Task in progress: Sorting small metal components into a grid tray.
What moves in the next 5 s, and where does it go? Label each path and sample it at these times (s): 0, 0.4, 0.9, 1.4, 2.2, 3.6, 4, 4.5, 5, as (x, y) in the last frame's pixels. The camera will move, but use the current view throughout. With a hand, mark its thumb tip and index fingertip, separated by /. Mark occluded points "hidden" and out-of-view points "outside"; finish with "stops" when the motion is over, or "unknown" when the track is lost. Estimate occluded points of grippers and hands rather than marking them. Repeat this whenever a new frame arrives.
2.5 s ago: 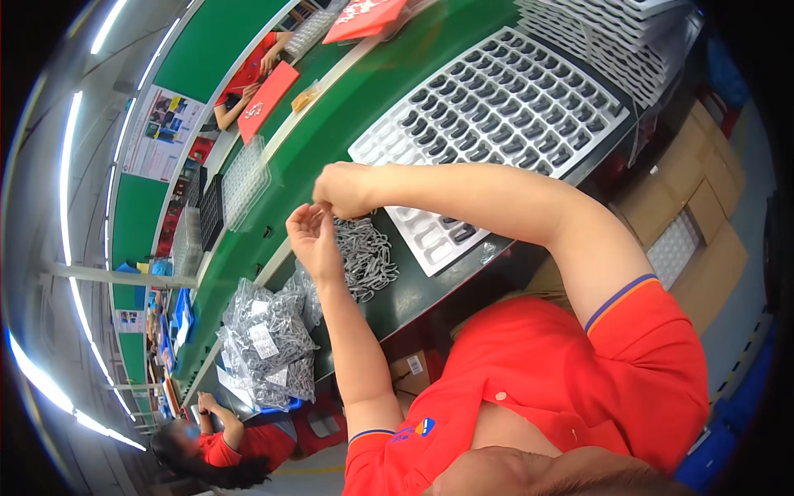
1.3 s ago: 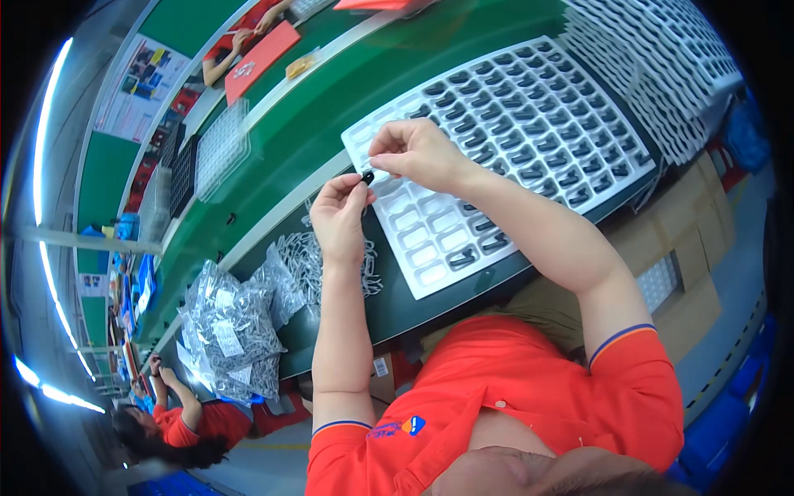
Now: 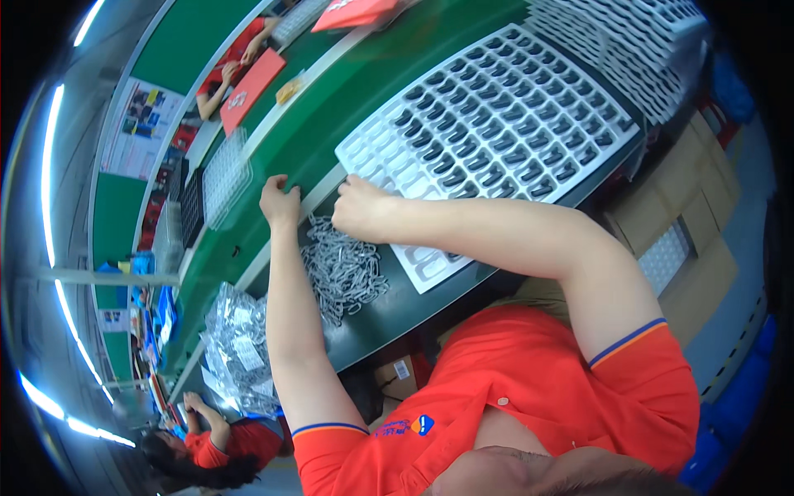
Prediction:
small black plastic part: hidden (410, 128) (356, 125) (325, 195) (345, 199) hidden hidden hidden hidden
small black plastic part: (236, 250) (236, 250) (236, 250) (236, 250) (236, 250) hidden (343, 175) (348, 188) (356, 186)
left hand: (291, 184)/(286, 178) (403, 139)/(406, 127) (361, 126)/(364, 114) (333, 199)/(328, 189) (348, 204)/(347, 194) (416, 121)/(413, 108) (350, 175)/(351, 168) (359, 191)/(351, 177) (355, 195)/(353, 185)
right hand: (355, 223)/(360, 221) (340, 223)/(329, 217) (355, 229)/(354, 225) (358, 210)/(356, 207) (355, 197)/(356, 189) (396, 151)/(387, 145) (349, 167)/(344, 160) (359, 181)/(363, 178) (364, 185)/(366, 179)

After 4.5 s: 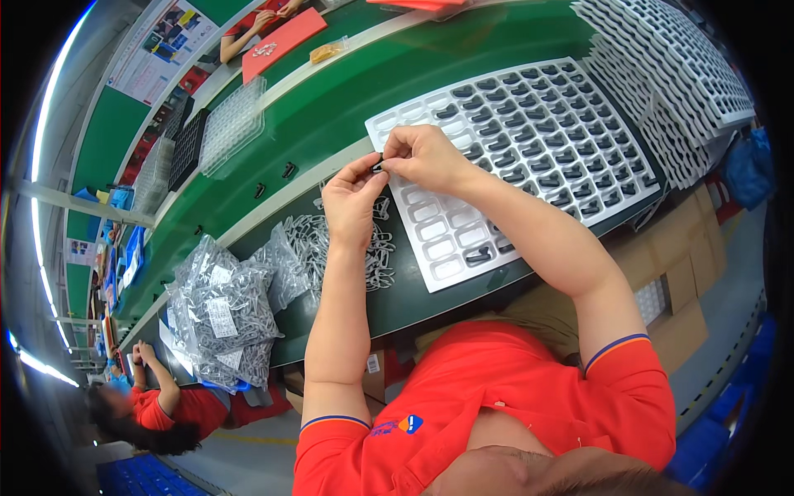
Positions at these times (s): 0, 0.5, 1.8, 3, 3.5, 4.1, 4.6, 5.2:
small black plastic part: (289, 169) (289, 169) (426, 99) (358, 189) (355, 188) (370, 186) hidden hidden
small black plastic part: (259, 190) (259, 190) (259, 190) (259, 190) (259, 190) (259, 190) (316, 144) (492, 153)
left hand: (384, 172)/(378, 156) (379, 176)/(378, 165) (418, 99)/(425, 87) (370, 192)/(365, 180) (371, 192)/(365, 172) (365, 190)/(369, 180) (306, 147)/(302, 137) (464, 146)/(472, 140)
right hand: (387, 163)/(391, 161) (390, 168)/(395, 162) (436, 201)/(428, 195) (371, 178)/(368, 174) (374, 180)/(378, 176) (372, 190)/(378, 181) (379, 205)/(374, 199) (328, 213)/(327, 202)

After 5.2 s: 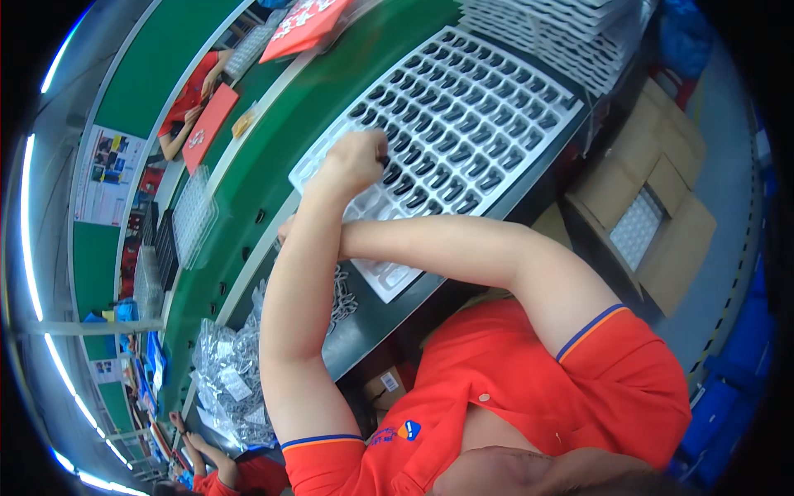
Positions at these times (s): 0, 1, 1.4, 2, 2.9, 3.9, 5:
small black plastic part: (383, 160) (281, 245) (271, 253) hidden hidden hidden hidden
small black plastic part: (259, 216) (259, 216) (259, 216) (271, 206) hidden (316, 218) hidden
small black plastic part: (244, 253) (244, 253) (244, 253) (244, 253) (244, 253) (244, 253) (263, 205)
left hand: (373, 162)/(379, 152) (300, 238)/(293, 228) (304, 237)/(297, 224) (263, 218)/(255, 208) (390, 176)/(395, 167) (306, 231)/(300, 219) (262, 215)/(255, 207)
right hand: (286, 268)/(284, 259) (305, 228)/(303, 225) (305, 228)/(307, 223) (330, 248)/(325, 248) (327, 261)/(315, 253) (304, 226)/(301, 219) (330, 245)/(327, 242)

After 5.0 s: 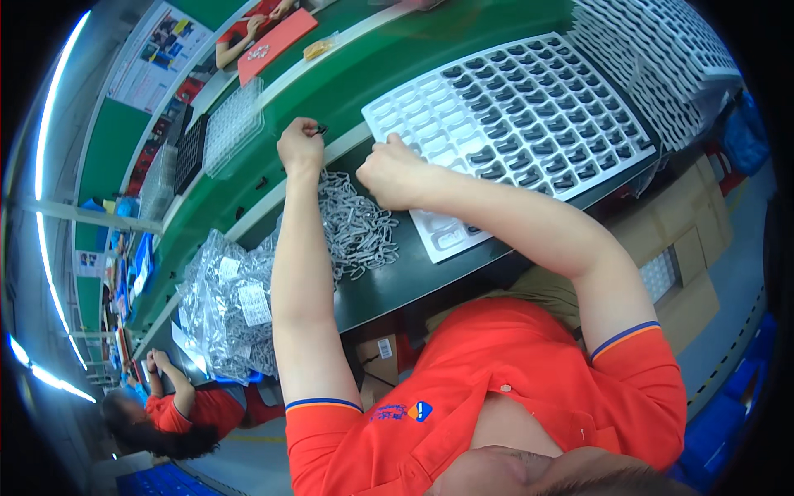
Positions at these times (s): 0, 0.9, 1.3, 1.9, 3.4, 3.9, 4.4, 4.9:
small black plastic part: (319, 129) (502, 154) (461, 127) (384, 158) hidden hidden hidden hidden
small black plastic part: (262, 182) (262, 182) (262, 182) (262, 182) (481, 141) (470, 139) (392, 159) (395, 160)
gray oval ring: hidden (452, 74) (425, 103) (389, 160) hidden hidden hidden hidden
gray oval ring: hidden hidden hidden hidden hidden (459, 118) (393, 166) (399, 165)
left hand: (315, 139)/(310, 128) (461, 153)/(466, 148) (437, 138)/(440, 131) (387, 167)/(384, 152) (460, 153)/(459, 143) (429, 143)/(433, 135) (394, 174)/(385, 156) (402, 173)/(394, 155)
right hand: (384, 188)/(382, 185) (457, 83)/(451, 77) (433, 92)/(432, 92) (399, 154)/(403, 151) (482, 136)/(480, 132) (475, 122)/(470, 117) (406, 161)/(406, 156) (408, 160)/(411, 158)

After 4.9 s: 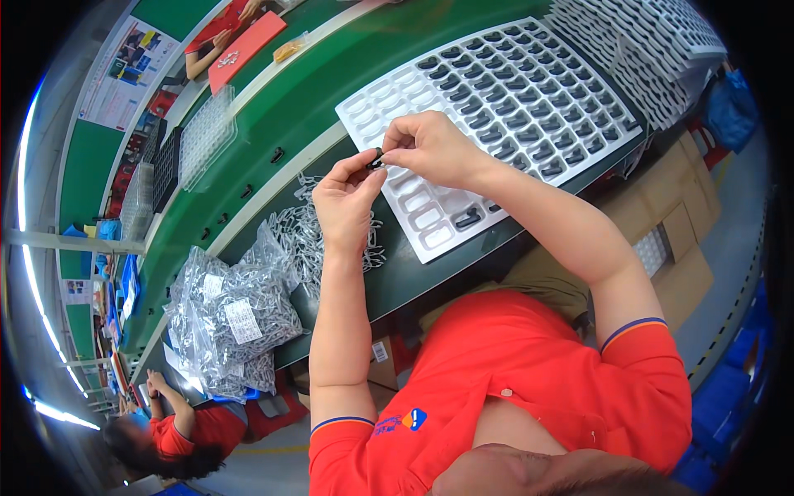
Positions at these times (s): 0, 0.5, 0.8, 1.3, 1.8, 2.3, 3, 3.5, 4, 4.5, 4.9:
small black plastic part: (375, 159) (372, 172) (358, 149) hidden hidden hidden hidden hidden hidden hidden hidden
small black plastic part: (277, 154) (277, 154) (277, 154) (277, 154) (426, 144) (309, 165) (348, 166) (350, 166) (338, 175) (338, 174) (332, 172)
left hand: (382, 171)/(373, 153) (378, 174)/(373, 159) (351, 156)/(349, 147) (410, 128)/(411, 118) (425, 155)/(431, 139) (306, 171)/(300, 165) (344, 173)/(340, 163) (352, 175)/(347, 161) (340, 179)/(336, 166) (339, 176)/(332, 162) (333, 174)/(322, 160)
right hand: (388, 157)/(391, 155) (383, 163)/(384, 156) (387, 139)/(388, 126) (476, 103)/(476, 102) (445, 112)/(445, 111) (379, 225)/(370, 224) (361, 162)/(353, 155) (356, 165)/(362, 162) (349, 170)/(355, 161) (349, 166)/(350, 161) (343, 166)/(346, 165)

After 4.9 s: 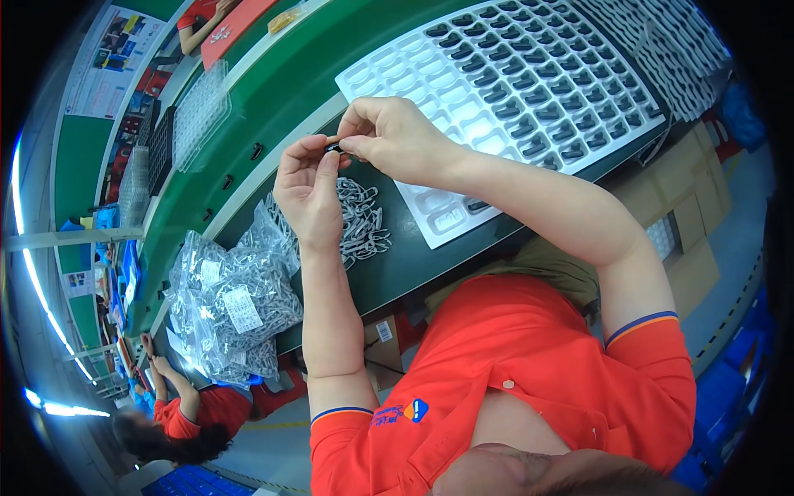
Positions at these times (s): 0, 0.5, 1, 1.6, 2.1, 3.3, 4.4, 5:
small black plastic part: (334, 148) (331, 150) (335, 154) (349, 157) (352, 155) hidden hidden hidden
small black plastic part: (257, 150) (257, 150) (257, 150) (257, 150) (257, 150) (257, 150) (351, 132) (343, 136)
left hand: (334, 152)/(322, 136) (338, 159)/(317, 140) (342, 163)/(322, 139) (360, 174)/(341, 142) (352, 157)/(347, 141) (285, 109)/(272, 102) (349, 138)/(348, 127) (353, 146)/(340, 128)
right hand: (345, 142)/(349, 141) (351, 147)/(353, 144) (353, 157)/(354, 156) (360, 157)/(366, 159) (363, 160)/(366, 154) (373, 194)/(368, 195) (375, 91)/(377, 95) (354, 130)/(359, 126)

